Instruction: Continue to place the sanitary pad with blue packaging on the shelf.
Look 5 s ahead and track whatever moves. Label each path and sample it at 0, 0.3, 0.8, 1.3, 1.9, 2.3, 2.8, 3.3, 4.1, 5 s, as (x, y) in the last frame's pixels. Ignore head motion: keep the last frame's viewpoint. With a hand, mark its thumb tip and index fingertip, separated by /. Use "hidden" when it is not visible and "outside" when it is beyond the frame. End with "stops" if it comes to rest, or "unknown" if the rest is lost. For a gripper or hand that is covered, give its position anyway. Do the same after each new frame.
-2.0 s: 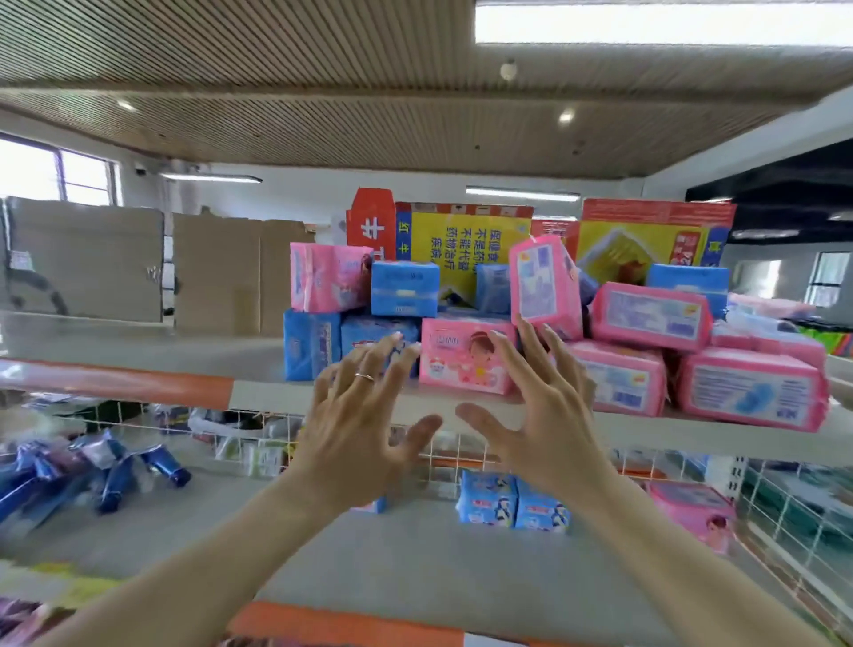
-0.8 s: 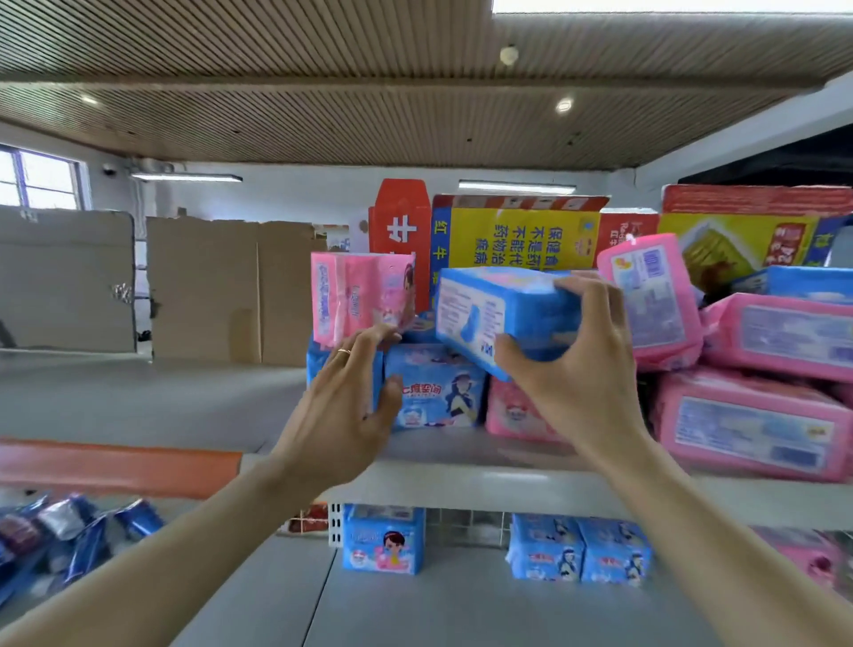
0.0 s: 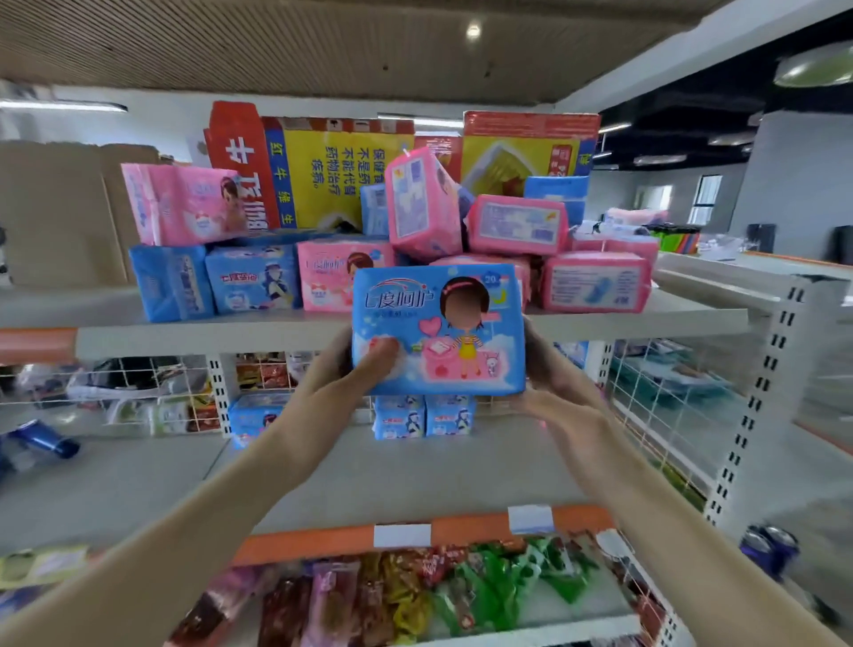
blue sanitary pad pack with cartoon girl in headband: (439, 330) (504, 411) (455, 460) (347, 457) (334, 434) (335, 418) (329, 415) (326, 415) stops
left hand: (403, 344)/(409, 329) (462, 469)/(438, 392) (416, 490)/(414, 448) (316, 457)/(308, 445) (307, 443)/(305, 434) (282, 438)/(290, 434) (235, 448)/(229, 423) (243, 447)/(236, 429) (290, 464)/(285, 429) (435, 436)/(415, 392)
right hand: (509, 407)/(499, 317) (571, 475)/(563, 407) (526, 475)/(522, 418) (379, 452)/(377, 438) (351, 444)/(362, 430) (344, 426)/(358, 421) (336, 429)/(348, 423) (328, 434)/(338, 423) (310, 458)/(324, 421) (453, 420)/(455, 375)

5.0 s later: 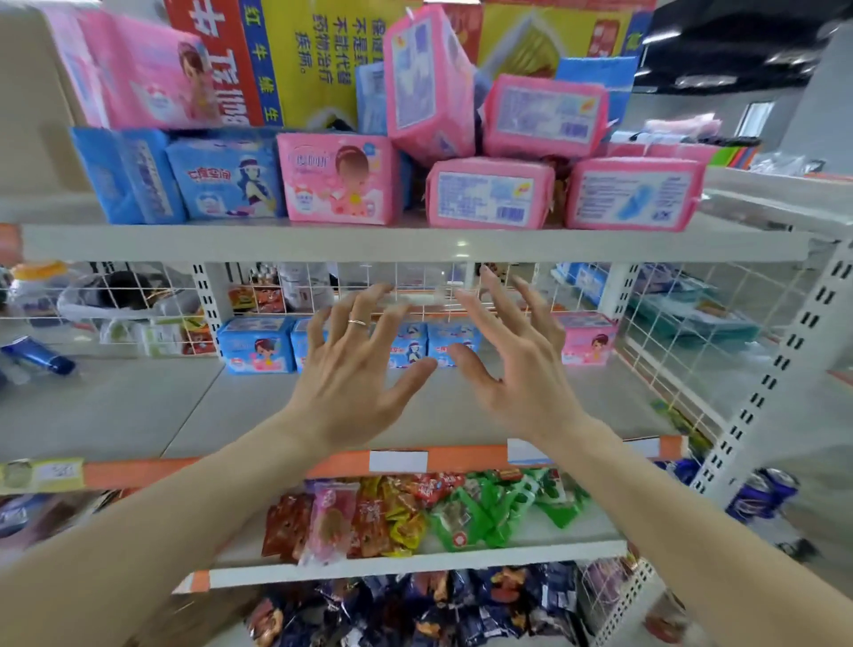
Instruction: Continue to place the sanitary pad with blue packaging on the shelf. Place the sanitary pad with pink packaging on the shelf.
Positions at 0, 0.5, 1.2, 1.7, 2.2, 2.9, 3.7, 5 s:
pink sanitary pad pack with cartoon girl: (136, 69) (136, 69) (136, 69) (136, 69) (136, 69) (121, 59) (226, 295) (435, 376)
left hand: (432, 357)/(411, 310) (504, 285)/(473, 227) (486, 266)/(452, 209) (392, 236)/(361, 173) (202, 155)/(168, 97) (131, 84)/(58, 45) (149, 329)/(124, 270) (407, 390)/(397, 355)
right hand: (453, 341)/(458, 291) (525, 254)/(535, 190) (537, 243)/(552, 177) (445, 212)/(456, 155) (241, 130)/(252, 73) (169, 131)/(174, 84) (280, 326)/(292, 283) (463, 387)/(463, 371)

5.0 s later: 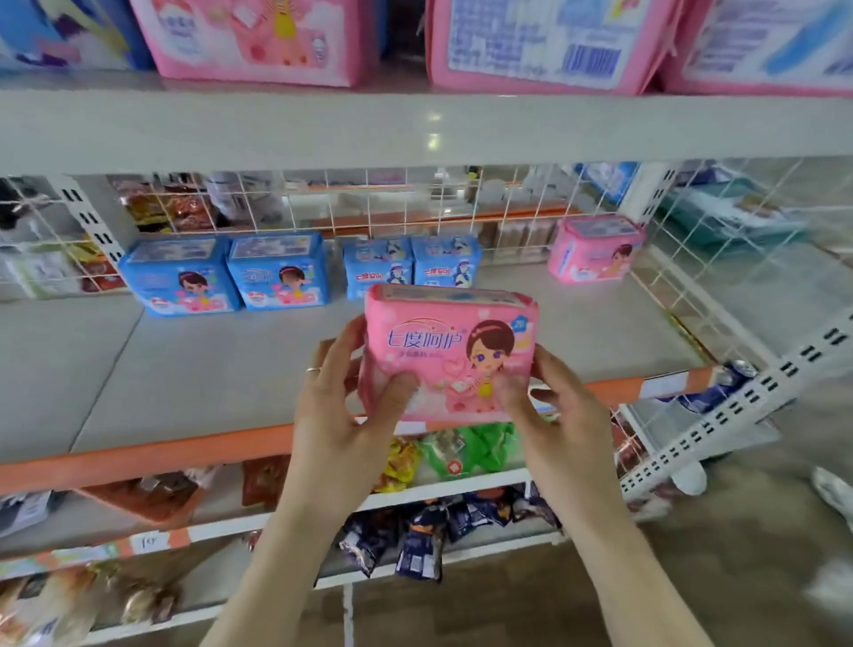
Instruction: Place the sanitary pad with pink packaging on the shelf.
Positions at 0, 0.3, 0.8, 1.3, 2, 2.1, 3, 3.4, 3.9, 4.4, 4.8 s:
pink sanitary pad pack with cartoon girl: (449, 352) (573, 345) (695, 325) (616, 308) (543, 286) (542, 279) (542, 269) (538, 263) (533, 255) (530, 252) (525, 251)
left hand: (410, 378)/(388, 321) (546, 360)/(524, 315) (687, 337)/(652, 298) (602, 325)/(566, 293) (530, 308)/(504, 284) (531, 301)/(505, 277) (519, 334)/(531, 285) (520, 328)/(539, 275) (535, 306)/(539, 255) (533, 299)/(541, 249) (529, 303)/(544, 249)
right hand: (497, 373)/(495, 346) (636, 361)/(626, 335) (765, 334)/(742, 319) (666, 318)/(654, 301) (582, 296)/(577, 287) (576, 291)/(580, 267) (560, 310)/(563, 270) (557, 302)/(564, 262) (551, 293)/(556, 255) (582, 271)/(583, 247) (600, 263)/(610, 233)

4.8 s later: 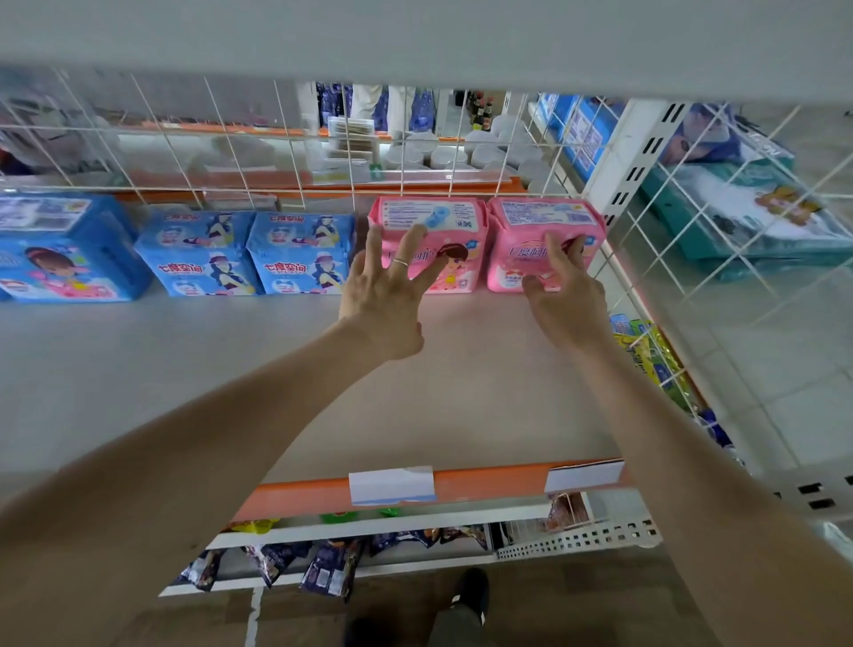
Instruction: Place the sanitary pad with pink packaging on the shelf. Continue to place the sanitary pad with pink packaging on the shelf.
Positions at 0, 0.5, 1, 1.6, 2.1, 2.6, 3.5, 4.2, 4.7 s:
left hand: (419, 323)/(446, 245) (361, 323)/(366, 252) (275, 322)/(265, 252) (325, 372)/(306, 285) outside/(369, 438) unknown
right hand: (528, 273)/(552, 228) (459, 311)/(482, 254) (404, 311)/(412, 253) (370, 350)/(387, 275) (446, 631)/(493, 444) unknown

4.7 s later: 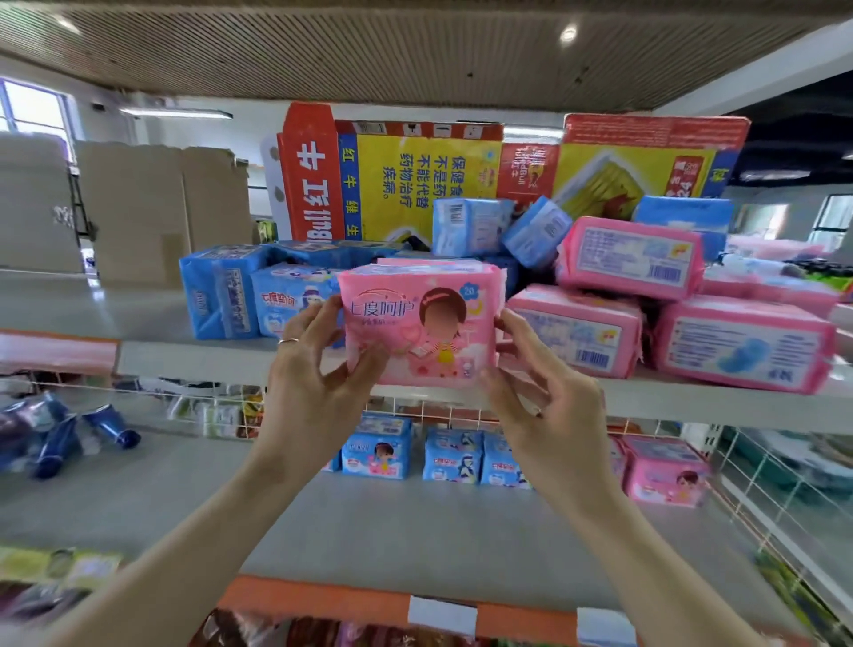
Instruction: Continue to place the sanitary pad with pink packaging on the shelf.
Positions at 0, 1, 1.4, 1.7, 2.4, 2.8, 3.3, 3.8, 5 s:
pink sanitary pad pack with cartoon girl: (421, 324) (626, 467) (748, 559) (765, 599) (696, 570) (701, 567) (687, 527) (695, 514) (688, 500)
left hand: (388, 340)/(380, 296) (607, 495)/(570, 441) (764, 599)/(707, 530) (755, 617)/(710, 557) (659, 551)/(637, 525) (662, 553)/(641, 527) (669, 531)/(634, 507) (681, 522)/(657, 496) (672, 510)/(644, 480)
right hand: (479, 367)/(503, 310) (738, 493)/(725, 430) outside/(849, 513) outside/(851, 563) (772, 593)/(755, 556) (766, 587)/(751, 553) (737, 545)/(731, 529) (731, 529)/(729, 508) (717, 508)/(718, 499)

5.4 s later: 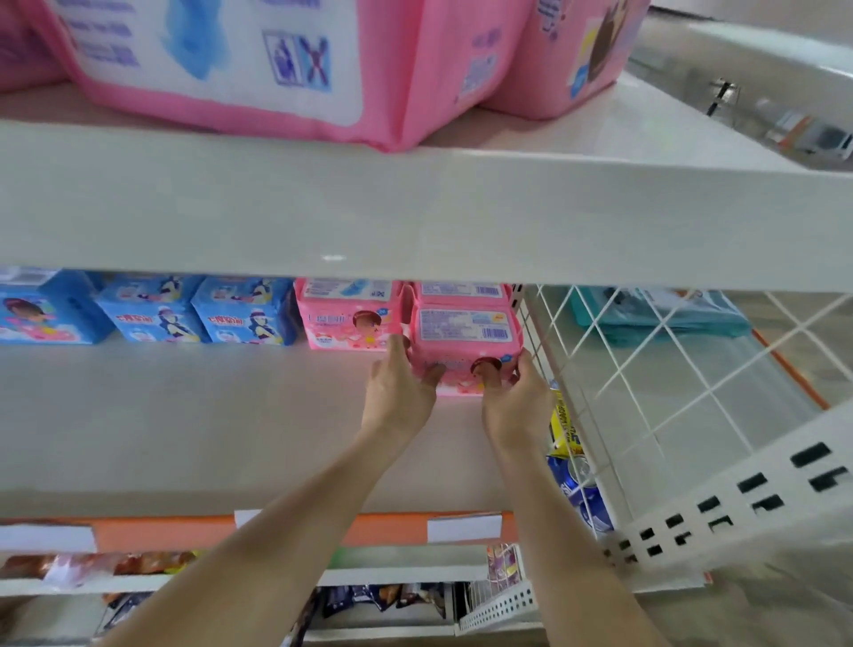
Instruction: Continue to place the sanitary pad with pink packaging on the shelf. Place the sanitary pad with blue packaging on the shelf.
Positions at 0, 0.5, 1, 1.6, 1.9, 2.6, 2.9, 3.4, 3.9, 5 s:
left hand: (440, 366)/(408, 333) (437, 359)/(417, 344) (437, 358)/(416, 348) (427, 361)/(410, 346) (408, 378)/(388, 352) unknown
right hand: (484, 362)/(498, 352) (491, 357)/(493, 355) (486, 360)/(513, 322) (484, 360)/(508, 321) (433, 355)/(467, 305) unknown

